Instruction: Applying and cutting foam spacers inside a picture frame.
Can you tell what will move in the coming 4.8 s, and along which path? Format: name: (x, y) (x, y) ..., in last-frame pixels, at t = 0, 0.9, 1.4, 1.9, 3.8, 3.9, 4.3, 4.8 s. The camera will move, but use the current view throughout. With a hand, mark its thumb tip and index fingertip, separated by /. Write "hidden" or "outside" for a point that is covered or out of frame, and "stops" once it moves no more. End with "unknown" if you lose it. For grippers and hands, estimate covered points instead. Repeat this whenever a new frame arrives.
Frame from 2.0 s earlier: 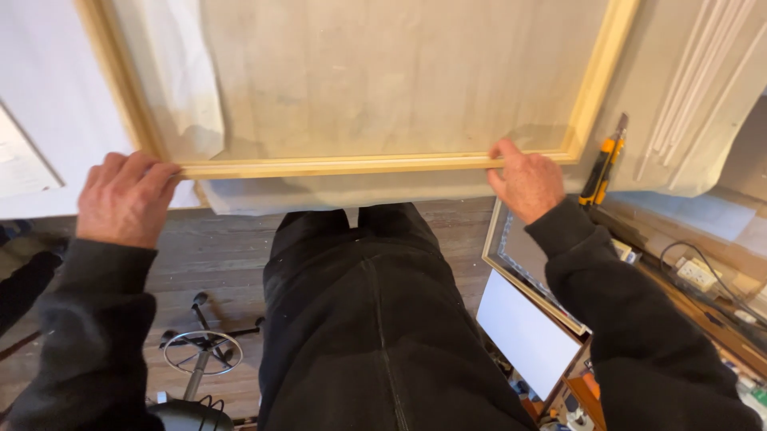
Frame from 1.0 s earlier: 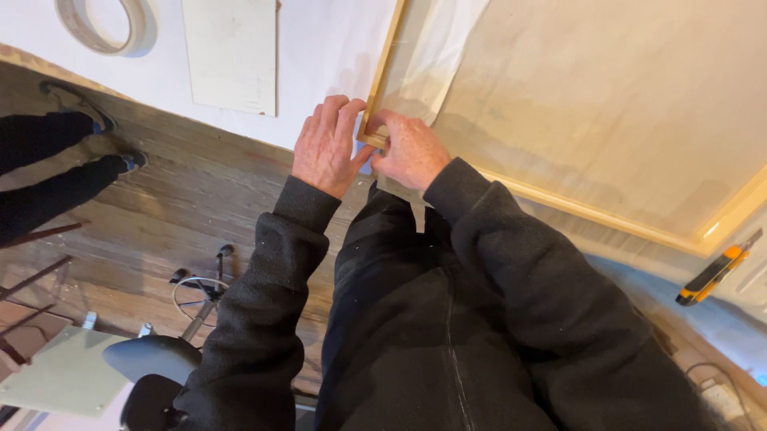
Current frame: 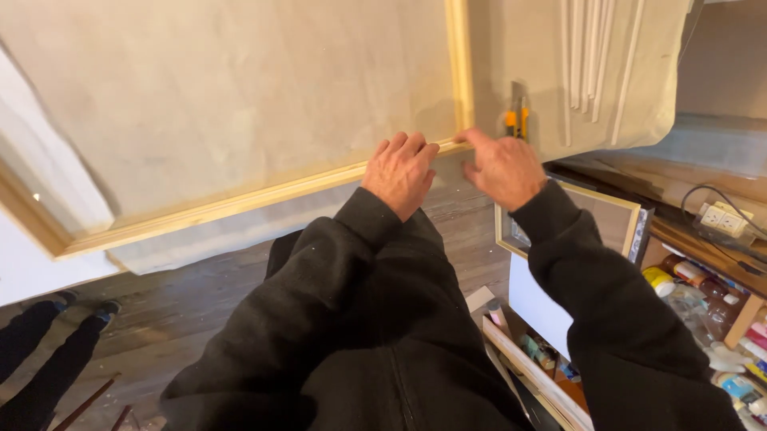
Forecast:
wooden picture frame with glass: (240, 84) (181, 60) (272, 64) (268, 42) (220, 19) (219, 49) (266, 98) (308, 109)
left hand: (428, 173)/(432, 153) (339, 231)/(333, 217) (311, 244)/(304, 228) (328, 233)/(325, 218) unknown
right hand: (469, 166)/(461, 142) outside outside outside (355, 227)/(352, 231) (355, 240)/(358, 252) (357, 251)/(346, 261) (364, 246)/(348, 258)

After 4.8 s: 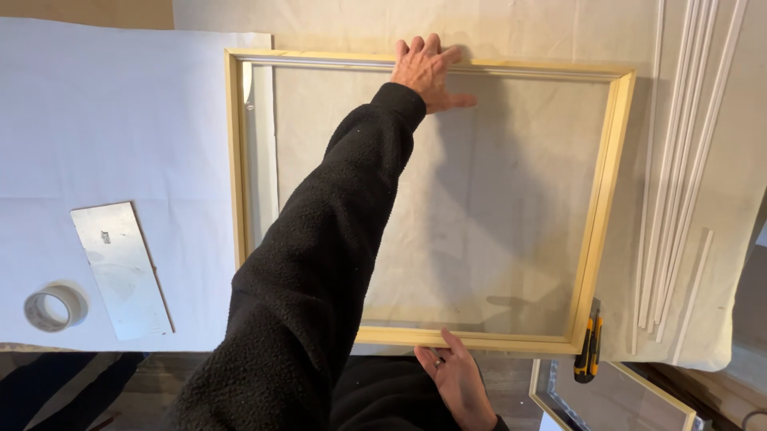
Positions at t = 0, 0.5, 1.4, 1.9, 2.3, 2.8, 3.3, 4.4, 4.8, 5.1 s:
wooden picture frame with glass: (422, 204) (384, 175) (382, 197) stops
long white foam spacer strip: (648, 168) (648, 168) (648, 168) (631, 116) (687, 222) (567, 302) (484, 376) (411, 376) (397, 380) (403, 376)
left hand: (473, 100)/(461, 55) (447, 90)/(450, 44) (437, 130)/(438, 82) (405, 291)/(402, 272) (527, 272)/(531, 255) (577, 296)/(598, 281) (403, 351)/(430, 337) (319, 362)/(331, 345) (307, 374)/(297, 357) (231, 363)/(208, 340)
right hand: (447, 335)/(427, 341) (443, 324)/(425, 321) (572, 258)/(575, 256) (615, 173)/(619, 173) (665, 267)/(668, 256) outside/(643, 413) (684, 428)/(674, 415) (528, 358)/(521, 348) (510, 351)/(503, 341) (506, 349)/(498, 339)

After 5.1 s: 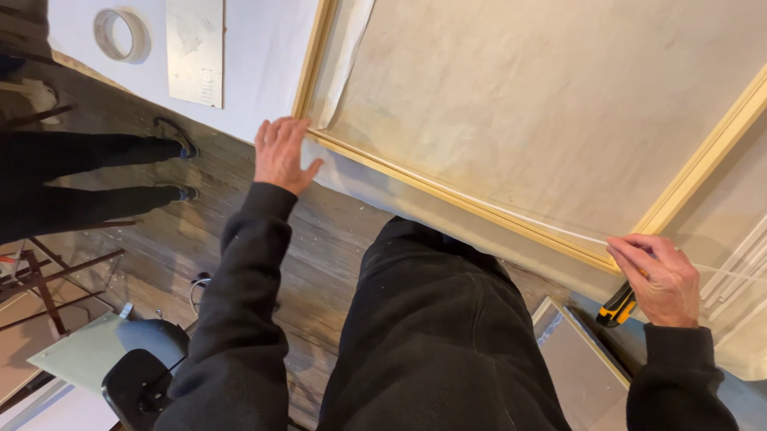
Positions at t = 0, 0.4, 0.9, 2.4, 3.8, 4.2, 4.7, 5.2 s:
yellow and black utility knife: (618, 304) (618, 304) (618, 304) (618, 304) hidden (664, 347) (597, 294) (592, 294)
long white foam spacer strip: (515, 215) (512, 212) (518, 205) (544, 202) (526, 190) (534, 191) (558, 195) (570, 203)
left hand: (317, 161)/(310, 122) (298, 139)/(305, 115) (297, 118)/(301, 112) (604, 240)/(607, 238) (598, 231)/(614, 226) (598, 231)/(606, 231) (608, 231)/(614, 234) (607, 232)/(618, 235)
right hand: (615, 253)/(613, 240) (611, 251)/(609, 239) (621, 257)/(623, 248) (634, 250)/(638, 245) (709, 372)/(718, 382) (685, 334)/(719, 348) (615, 294)/(640, 290) (612, 294)/(635, 288)

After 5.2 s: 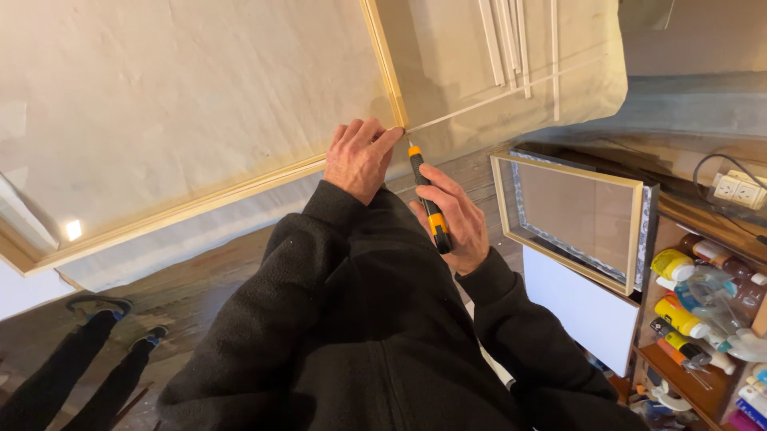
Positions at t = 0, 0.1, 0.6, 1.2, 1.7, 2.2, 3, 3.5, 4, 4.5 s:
yellow and black utility knife: (428, 198) (429, 197) (423, 198) (426, 198) (425, 197) (479, 192) (425, 224) (418, 220) stops
long white foam spacer strip: (312, 164) (313, 163) (307, 166) (307, 167) (309, 164) (304, 203) (314, 190) stops
left hand: (390, 138)/(400, 133) (390, 139)/(399, 133) (386, 138)/(397, 134) (388, 139)/(397, 136) (388, 137)/(394, 135) (387, 162)/(393, 160) (387, 178)/(390, 175) (389, 179)/(390, 178) (387, 180)/(394, 174) (384, 184)/(396, 174)
right hand: (413, 202)/(417, 187) (414, 202)/(418, 187) (411, 204)/(414, 188) (413, 204)/(418, 188) (413, 204)/(419, 190) (478, 251)/(491, 196) (422, 244)/(436, 219) (419, 240)/(427, 217) stops

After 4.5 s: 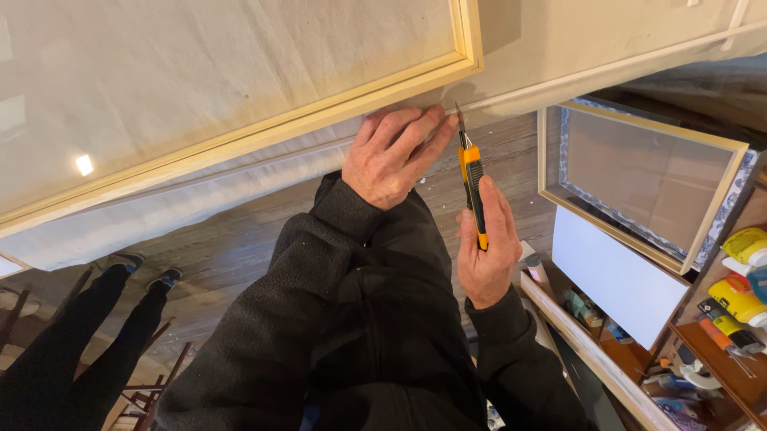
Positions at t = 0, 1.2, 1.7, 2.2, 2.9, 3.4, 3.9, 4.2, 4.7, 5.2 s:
yellow and black utility knife: (472, 183) (465, 158) (459, 142) (463, 147) (467, 156) (466, 151) (465, 151) (494, 187) (482, 80) outside
long white foam spacer strip: (330, 145) (311, 150) (254, 147) (186, 168) (180, 180) (178, 180) (177, 179) (186, 174) (190, 161) (199, 165)
short white foam spacer offcut: hidden hidden hidden hidden hidden hidden hidden (609, 32) (665, 54) outside
left hand: (437, 135)/(455, 120) (441, 112)/(452, 117) (424, 73)/(461, 73) (418, 69)/(438, 78) (427, 69)/(434, 74) (430, 74)/(443, 75) (431, 69)/(435, 73) (417, 72)/(449, 61) (408, 94)/(416, 79) (412, 105)/(421, 92)
right hand: (471, 211)/(485, 180) (460, 189)/(484, 146) (453, 173)/(469, 142) (458, 177)/(472, 150) (460, 190)/(482, 159) (460, 185)/(482, 158) (456, 179)/(475, 151) (484, 191)/(504, 173) (506, 83)/(512, 69) (654, 15)/outside

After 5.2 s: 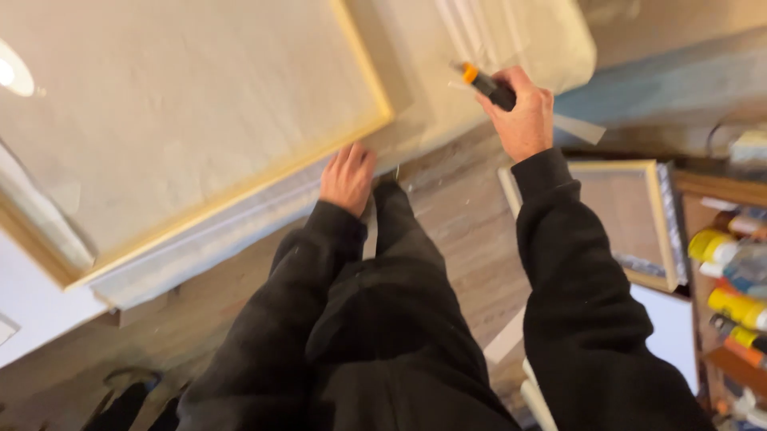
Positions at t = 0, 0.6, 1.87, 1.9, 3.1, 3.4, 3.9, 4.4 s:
yellow and black utility knife: (485, 85) outside outside outside outside outside outside outside
long white foam spacer strip: (234, 218) (244, 222) outside outside outside outside outside outside
short white foam spacer offcut: (569, 125) outside stops
left hand: (369, 165)/(372, 157) (375, 177)/(376, 173) outside outside outside outside outside outside
right hand: (485, 94)/(499, 82) outside outside outside outside outside outside outside

